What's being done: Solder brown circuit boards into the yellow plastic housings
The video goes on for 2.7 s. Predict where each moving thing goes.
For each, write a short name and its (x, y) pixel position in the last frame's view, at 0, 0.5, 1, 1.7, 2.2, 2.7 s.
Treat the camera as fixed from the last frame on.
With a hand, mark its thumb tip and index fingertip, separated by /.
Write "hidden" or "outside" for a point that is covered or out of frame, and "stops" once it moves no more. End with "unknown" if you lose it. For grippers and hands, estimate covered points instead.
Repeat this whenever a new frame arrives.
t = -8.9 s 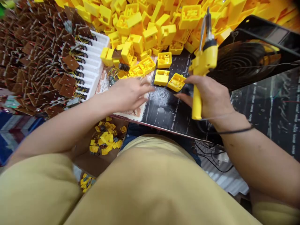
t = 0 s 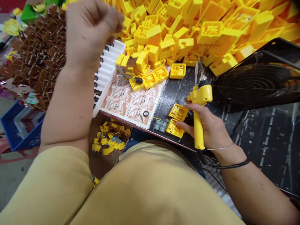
yellow soldering gun: (200, 100) (200, 100) (200, 101) (209, 99) (238, 117) (237, 145)
left hand: (135, 60)/(131, 54) (119, 58)/(120, 59) (136, 25)/(136, 30) (169, 105)/(171, 106) (170, 109)/(171, 110) (170, 110)/(171, 111)
right hand: (177, 122)/(182, 107) (176, 122)/(183, 107) (177, 121)/(184, 107) (180, 118)/(187, 103) (203, 132)/(208, 124) (235, 152)/(243, 136)

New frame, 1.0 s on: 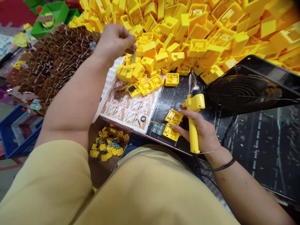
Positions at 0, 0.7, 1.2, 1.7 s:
yellow soldering gun: (194, 108) (201, 106) (227, 122) (227, 148)
left hand: (136, 42)/(135, 45) (166, 110)/(168, 111) (167, 114)/(168, 115) (167, 115)/(168, 116)
right hand: (173, 126)/(179, 113) (176, 123)/(182, 109) (197, 136)/(201, 128) (226, 155)/(232, 140)

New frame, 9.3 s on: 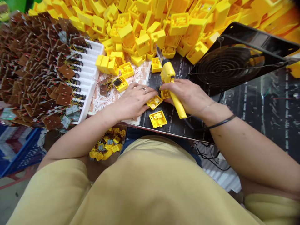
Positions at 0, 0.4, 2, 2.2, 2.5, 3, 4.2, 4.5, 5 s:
yellow soldering gun: (169, 80) (174, 103) (213, 101) (213, 102) (210, 102) (202, 104) hidden (193, 123) (182, 123)
yellow plastic housing: (165, 93) (187, 103) (194, 112) (194, 113) hidden hidden (201, 110) stops
yellow plastic housing: (158, 119) (158, 119) (184, 109) stops
yellow plastic housing: (154, 101) (148, 101) (168, 109) stops
yellow plastic housing: hidden hidden (137, 107) (147, 108) (151, 109) stops
left hand: (147, 106)/(156, 95) (153, 110)/(144, 93) (139, 114)/(137, 98) (148, 116)/(140, 100) (158, 118)/(156, 99) (105, 79)/(101, 79) (142, 105)/(144, 108) (145, 103)/(144, 105) (145, 101)/(143, 107)
right hand: (165, 98)/(159, 89) (155, 131)/(162, 111) (192, 120)/(193, 108) (189, 121)/(191, 105) unknown

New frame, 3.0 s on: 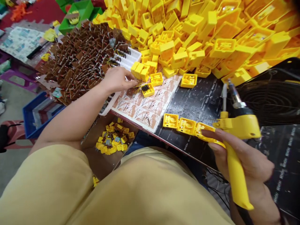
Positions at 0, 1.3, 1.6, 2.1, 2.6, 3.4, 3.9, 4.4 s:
yellow soldering gun: (234, 133) hidden (218, 148) (204, 145) (225, 146) (213, 152) (215, 151) hidden
left hand: (135, 82)/(130, 81) (163, 114)/(164, 117) (166, 112)/(165, 114) (167, 111)/(163, 116) (167, 112)/(161, 115) (165, 118)/(163, 121) (164, 117)/(162, 121) (165, 115)/(161, 119)

